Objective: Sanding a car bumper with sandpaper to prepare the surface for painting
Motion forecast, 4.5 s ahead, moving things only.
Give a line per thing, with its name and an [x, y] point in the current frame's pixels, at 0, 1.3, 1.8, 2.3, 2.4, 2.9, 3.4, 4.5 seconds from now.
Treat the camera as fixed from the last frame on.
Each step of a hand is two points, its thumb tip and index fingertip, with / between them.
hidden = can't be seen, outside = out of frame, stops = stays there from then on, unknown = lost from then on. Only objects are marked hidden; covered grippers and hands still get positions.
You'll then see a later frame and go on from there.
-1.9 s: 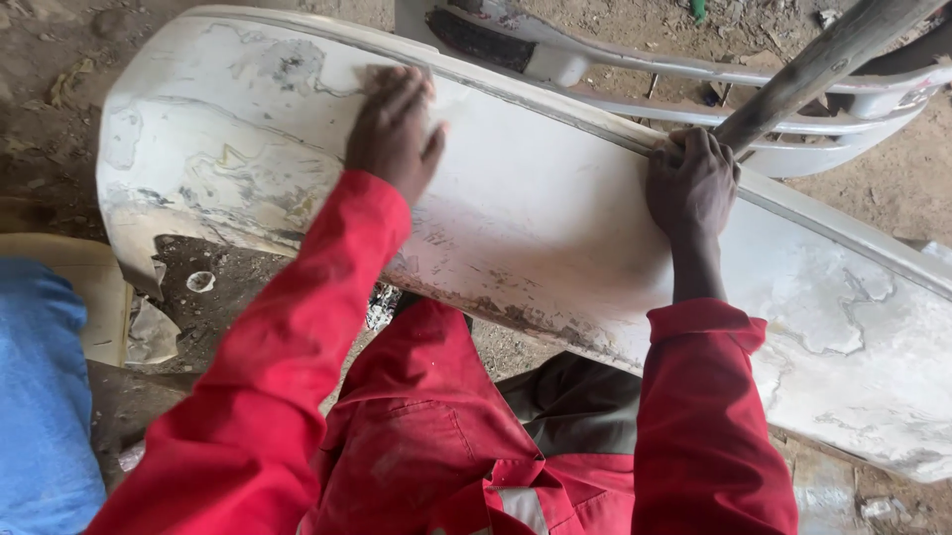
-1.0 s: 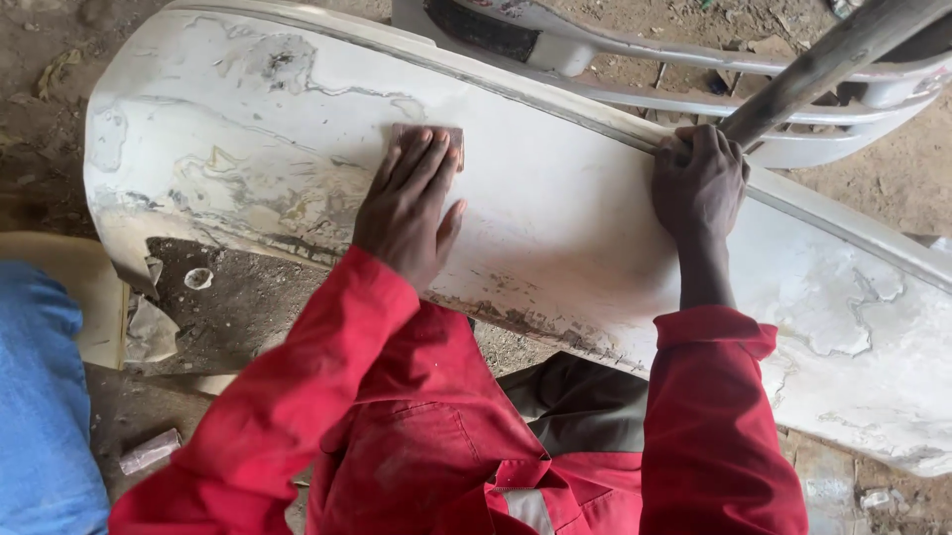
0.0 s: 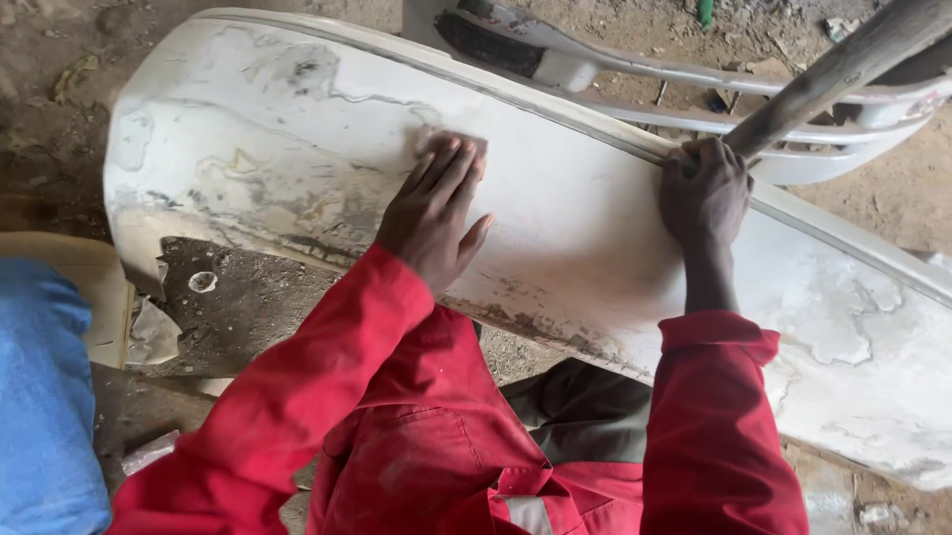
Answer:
small brown piece of sandpaper: [452, 150] [378, 95] [371, 164] [384, 177] [398, 188] [462, 143] [488, 107] [494, 93]
left hand: [488, 204]/[479, 150] [435, 138]/[405, 88] [451, 219]/[404, 163] [463, 239]/[410, 185] [473, 250]/[422, 195] [515, 206]/[491, 150] [537, 170]/[516, 110] [538, 141]/[525, 91]

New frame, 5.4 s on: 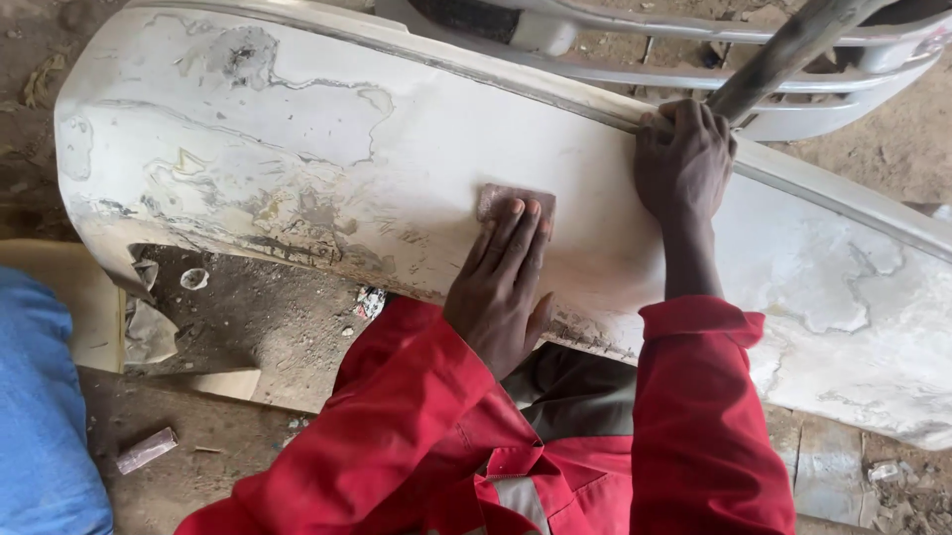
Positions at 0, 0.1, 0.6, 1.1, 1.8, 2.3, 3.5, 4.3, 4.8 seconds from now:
small brown piece of sandpaper: [516, 207] [507, 183] [515, 211] [485, 161] [546, 182] [557, 180] [521, 184] [463, 88] [431, 84]
left hand: [552, 286]/[547, 218] [543, 256]/[534, 194] [544, 290]/[545, 222] [526, 229]/[516, 164] [581, 253]/[573, 182] [592, 261]/[589, 190] [568, 265]/[545, 190] [525, 154]/[496, 93] [493, 142]/[455, 83]

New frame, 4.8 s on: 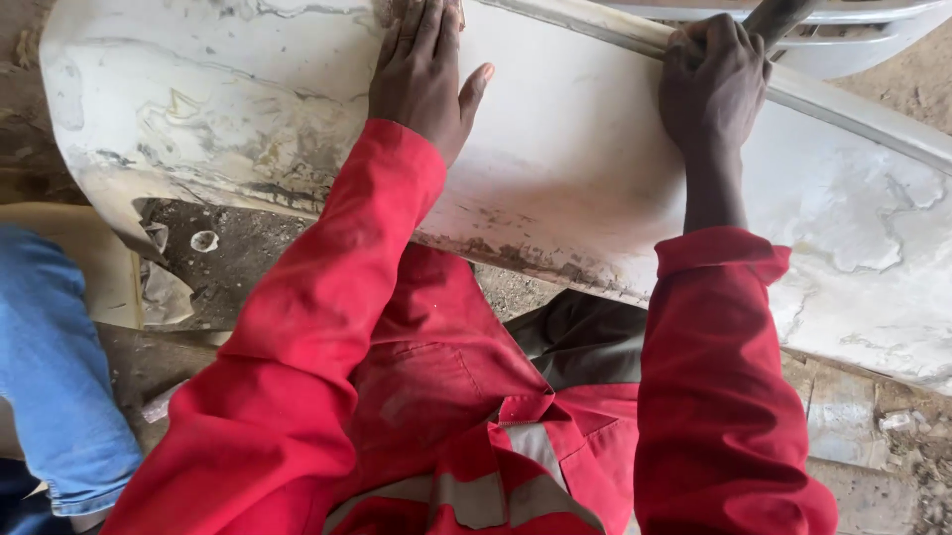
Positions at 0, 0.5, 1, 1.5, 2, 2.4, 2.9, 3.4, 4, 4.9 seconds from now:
small brown piece of sandpaper: [428, 10] [422, 12] [387, 14] [378, 20] [294, 13] [339, 67] [392, 98] [406, 96] [387, 57] hidden
left hand: [498, 75]/[455, 9] [500, 79]/[455, 11] [457, 80]/[416, 15] [442, 93]/[409, 25] [368, 67]/[322, 6] [397, 127]/[359, 59] [440, 168]/[408, 92] [456, 166]/[429, 92] [433, 121]/[409, 59] [443, 60]/outside

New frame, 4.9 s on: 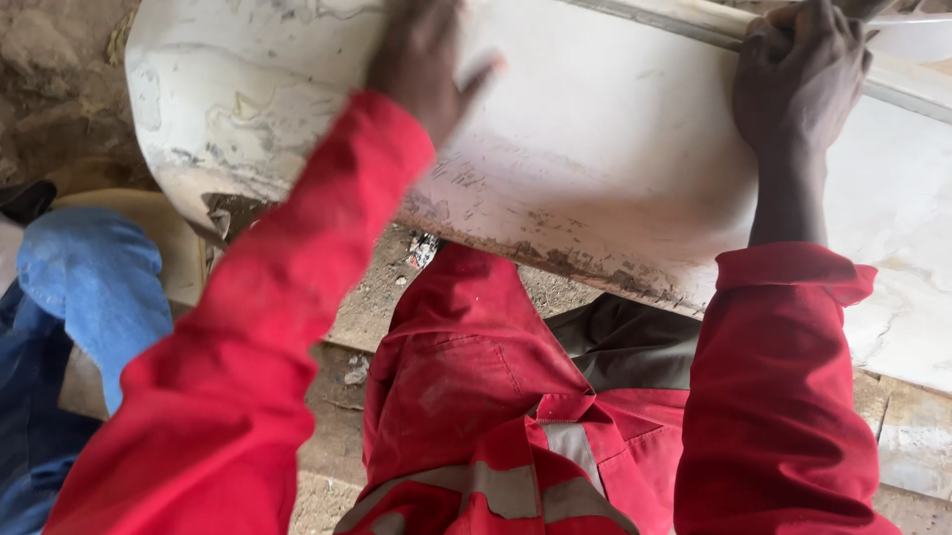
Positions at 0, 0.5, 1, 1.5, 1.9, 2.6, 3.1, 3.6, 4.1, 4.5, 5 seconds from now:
small brown piece of sandpaper: hidden hidden hidden hidden [493, 10] hidden hidden hidden [478, 90] [562, 130] [551, 104]
left hand: [503, 54]/outside [462, 23]/[432, 2] unknown
right hand: [769, 35]/[772, 35] [758, 33]/[767, 35] [755, 38]/[765, 42] [753, 34]/[764, 44] [755, 30]/[766, 39] [750, 38]/[760, 45] [760, 34]/[774, 49] [764, 39]/[781, 59] [766, 26]/[791, 22] [768, 17]/[779, 30] [766, 20]/[780, 30]

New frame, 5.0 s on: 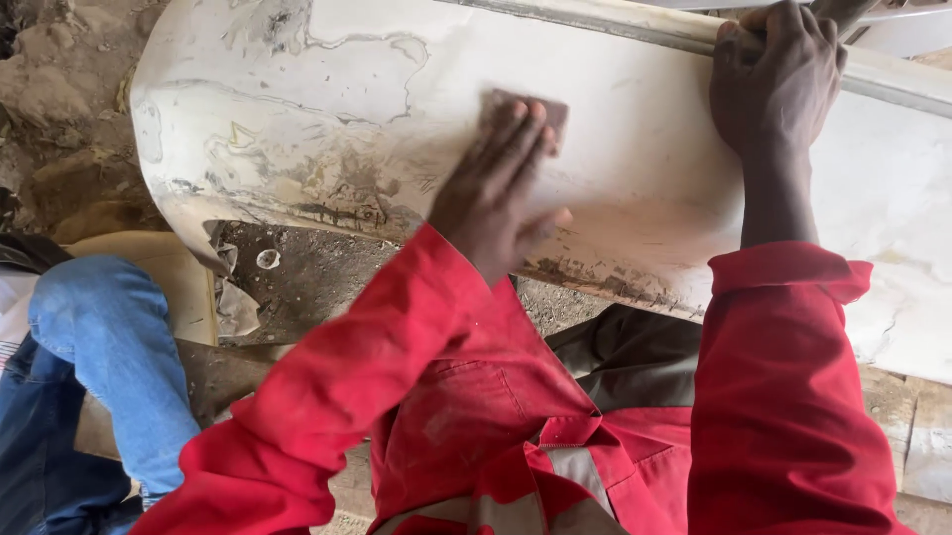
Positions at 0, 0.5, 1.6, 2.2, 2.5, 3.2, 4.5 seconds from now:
small brown piece of sandpaper: [525, 117] [508, 92] [339, 40] [350, 79] [330, 91] [358, 77] [385, 61]
left hand: [561, 202]/[539, 106] [536, 173]/[522, 96] [393, 93]/[359, 36] [422, 145]/[377, 75] [387, 156]/[342, 94] [417, 143]/[381, 84] [404, 113]/[392, 57]

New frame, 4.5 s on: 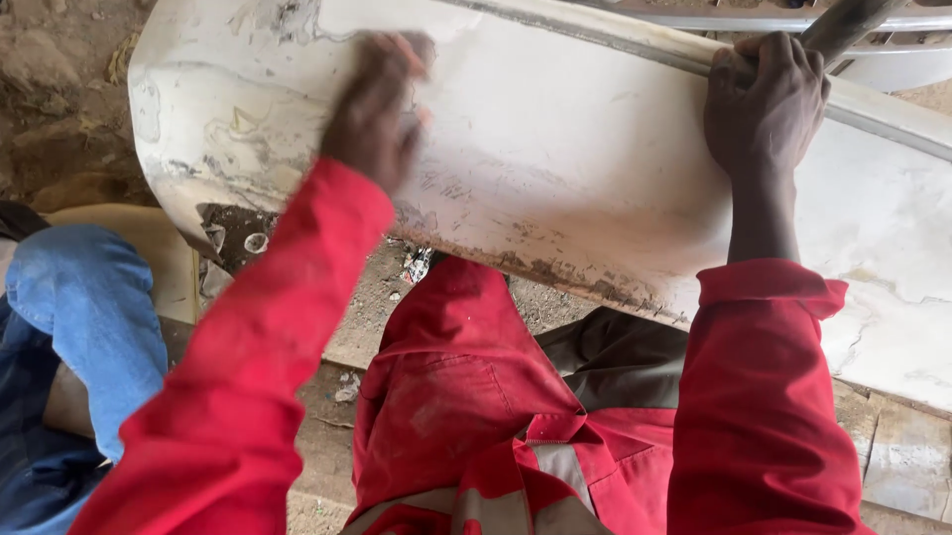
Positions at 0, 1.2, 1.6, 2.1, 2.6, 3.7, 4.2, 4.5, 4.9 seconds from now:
small brown piece of sandpaper: [394, 53] [307, 9] [412, 52] [502, 116] [483, 103] [482, 67] [427, 33] [539, 107] [529, 120]
left hand: [411, 106]/[402, 50] [345, 50]/[331, 8] [417, 105]/[432, 58] [512, 179]/[512, 112] [508, 179]/[495, 104] [536, 153]/[509, 79] [488, 106]/[460, 55] [562, 181]/[559, 116] [573, 209]/[543, 119]

